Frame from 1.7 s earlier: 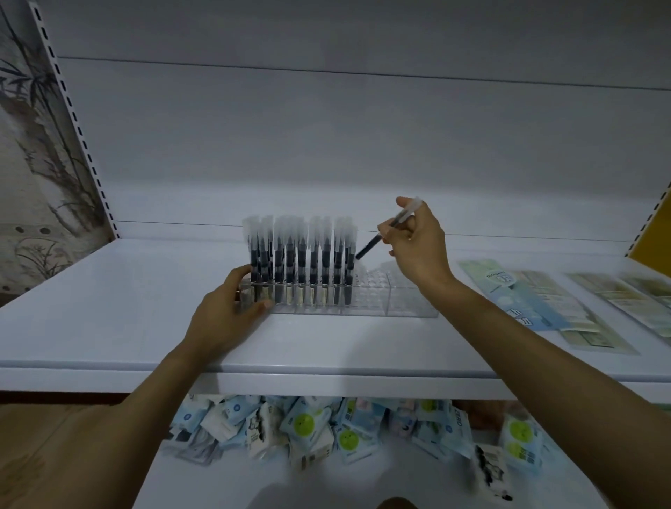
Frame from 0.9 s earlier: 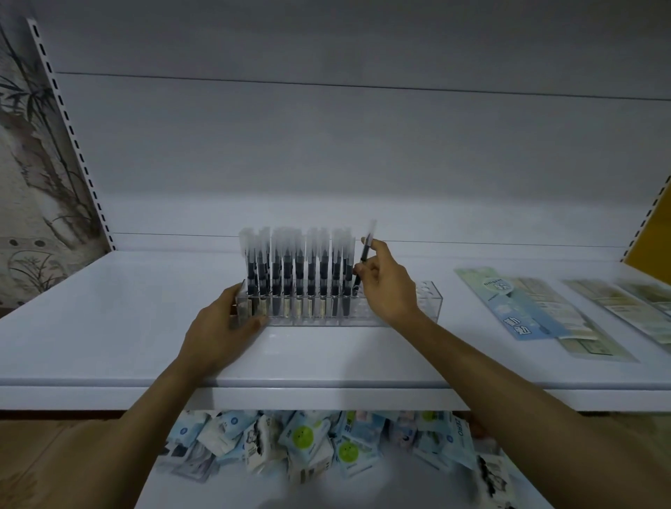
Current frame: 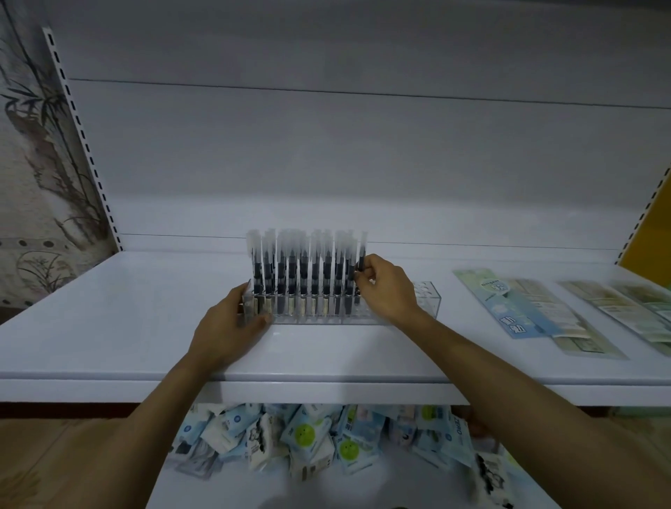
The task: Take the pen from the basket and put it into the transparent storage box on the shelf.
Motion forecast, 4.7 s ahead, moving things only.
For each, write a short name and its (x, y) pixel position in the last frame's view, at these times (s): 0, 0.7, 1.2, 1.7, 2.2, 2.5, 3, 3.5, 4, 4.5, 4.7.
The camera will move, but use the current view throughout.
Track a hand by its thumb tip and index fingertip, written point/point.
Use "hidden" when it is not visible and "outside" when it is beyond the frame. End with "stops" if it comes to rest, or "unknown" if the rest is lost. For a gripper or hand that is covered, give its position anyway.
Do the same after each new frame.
left hand: (269, 312)/(256, 282) (250, 320)/(239, 290) (269, 440)/(257, 425) outside outside outside outside outside outside outside outside
right hand: (357, 271)/(357, 270) (372, 284)/(374, 265) (367, 407)/(363, 385) outside outside outside outside outside outside outside outside

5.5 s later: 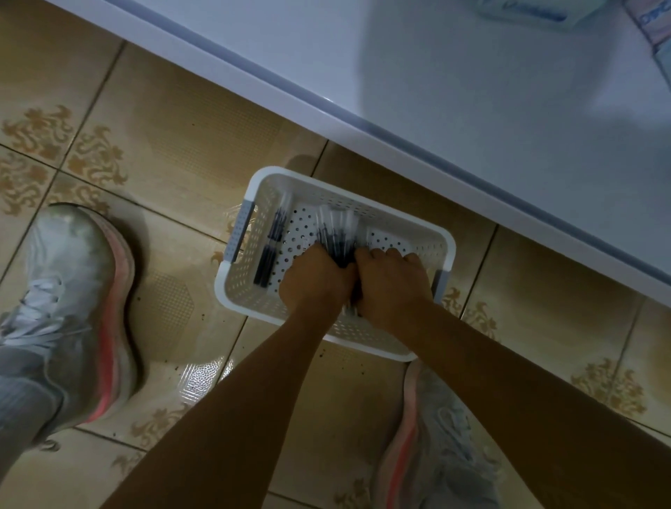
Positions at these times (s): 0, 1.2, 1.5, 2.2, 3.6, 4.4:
bunch of black pens: (339, 252) (322, 253) hidden hidden hidden hidden
left hand: (353, 253)/(336, 268) (354, 258)/(357, 275) unknown
right hand: (348, 290)/(356, 256) (371, 269)/(373, 223) unknown

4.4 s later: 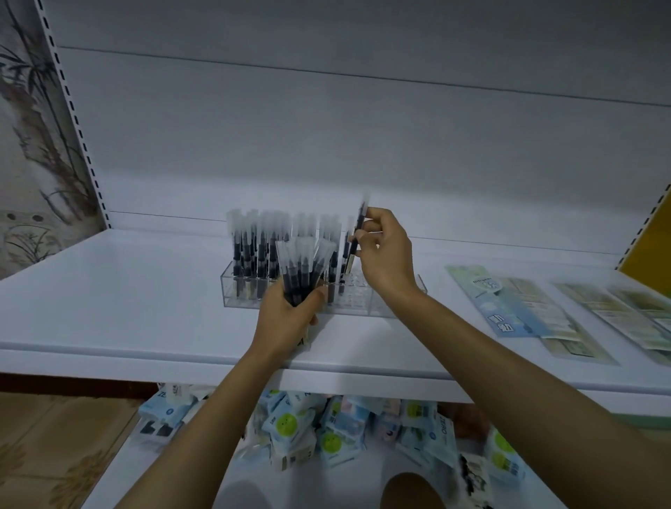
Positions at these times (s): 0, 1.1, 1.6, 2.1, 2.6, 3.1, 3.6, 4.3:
black pen with clear cap: (356, 235) (343, 256) (342, 250) (342, 250) hidden hidden hidden hidden
black pen with clear cap: hidden hidden hidden (322, 277) (347, 257) (369, 235) (353, 253) (345, 264)
left hand: (321, 286)/(317, 290) (321, 287)/(317, 291) (325, 285)/(322, 294) (323, 283)/(332, 280) (319, 285)/(323, 291) stops
right hand: (364, 229)/(361, 211) (343, 258)/(351, 243) (356, 250)/(362, 242) (320, 271)/(321, 273) (355, 239)/(375, 214) (382, 211)/(404, 186) (355, 236)/(364, 215) (346, 250)/(351, 245)

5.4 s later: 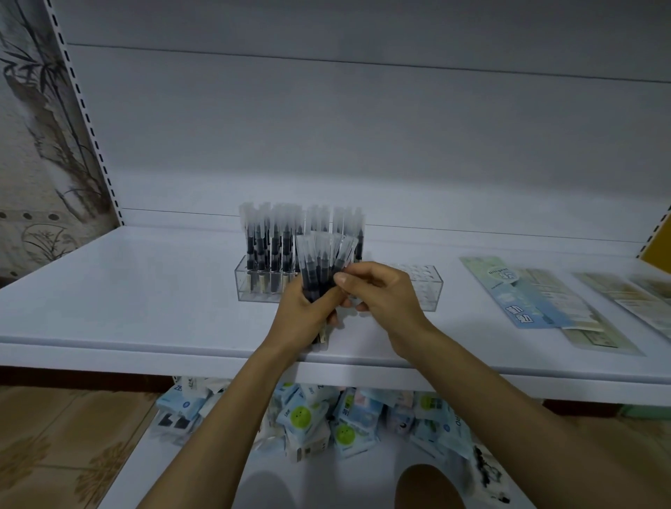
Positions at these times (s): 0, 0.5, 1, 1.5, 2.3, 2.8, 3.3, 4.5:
bunch of black pens: (319, 280) (318, 281) (307, 280) (287, 272) stops
black pen with clear cap: hidden (354, 262) (367, 262) (396, 262) (393, 219) (376, 234) (369, 248) (371, 248)
left hand: (344, 281)/(349, 287) (344, 281)/(349, 283) (333, 271)/(341, 273) (306, 255)/(307, 281) stops
right hand: (340, 277)/(340, 272) (348, 269)/(346, 264) (363, 265)/(356, 268) (390, 259)/(388, 254) (391, 222)/(389, 214) (370, 239)/(372, 232) (363, 258)/(368, 247) (385, 245)/(387, 221)

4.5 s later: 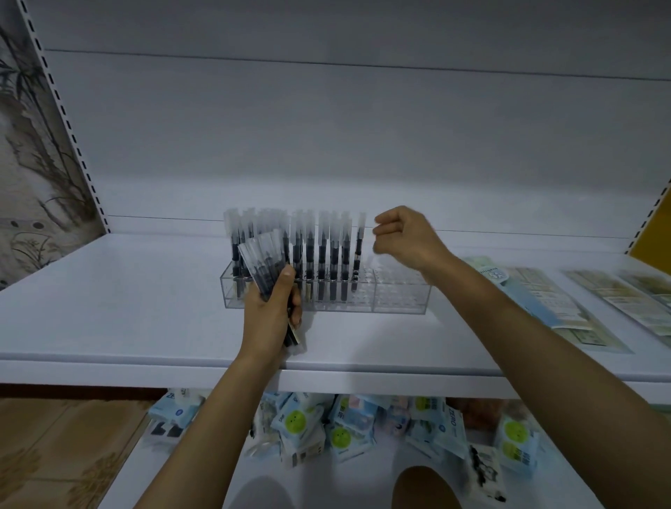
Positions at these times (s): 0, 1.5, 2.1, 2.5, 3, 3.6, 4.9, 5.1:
bunch of black pens: (270, 282) (272, 297) (281, 300) (284, 299) (285, 301) (288, 303) (336, 306) (331, 304)
black pen with clear cap: hidden (376, 298) (380, 231) (363, 247) stops
left hand: (290, 266)/(295, 286) (272, 272)/(291, 275) (291, 278)/(298, 277) (297, 278)/(304, 283) (299, 280)/(307, 284) (303, 281)/(309, 285) (349, 306)/(349, 295) (347, 306)/(344, 294)
right hand: (372, 248)/(374, 224) (374, 284)/(365, 277) (385, 228)/(383, 218) (360, 249)/(364, 242) (358, 262)/(364, 250) (388, 246)/(393, 236) (367, 290)/(358, 299) (364, 292)/(362, 300)

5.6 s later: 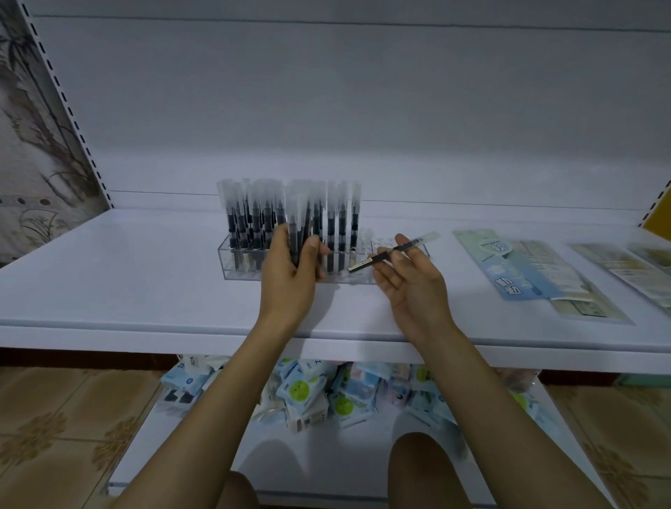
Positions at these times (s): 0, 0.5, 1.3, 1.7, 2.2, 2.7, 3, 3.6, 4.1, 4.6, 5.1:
bunch of black pens: (301, 237) (302, 246) (303, 247) (304, 247) (303, 247) (303, 249) (302, 247) (319, 253) (308, 248) stops
black pen with clear cap: (390, 254) (393, 222) (359, 216) (356, 221) (354, 224) (350, 215) (350, 215) (350, 215) (350, 215) (350, 215) hidden
black pen with clear cap: hidden hidden hidden hidden hidden hidden hidden (344, 244) (384, 219) (383, 196) (370, 215)
left hand: (311, 233)/(310, 233) (314, 248)/(321, 242) (314, 247)/(321, 239) (315, 247)/(321, 244) (314, 247)/(320, 244) (313, 248)/(320, 243) (312, 248)/(323, 243) (331, 258)/(343, 260) (322, 252)/(336, 253) (321, 249)/(333, 250) (320, 248)/(332, 249)
right hand: (392, 253)/(394, 233) (395, 225)/(406, 206) (362, 224)/(365, 212) (358, 235)/(364, 223) (354, 238)/(361, 227) (354, 236)/(362, 225) (361, 234)/(369, 223) (347, 247)/(344, 251) (381, 218)/(375, 219) (380, 194)/(381, 195) (362, 223)/(370, 215)

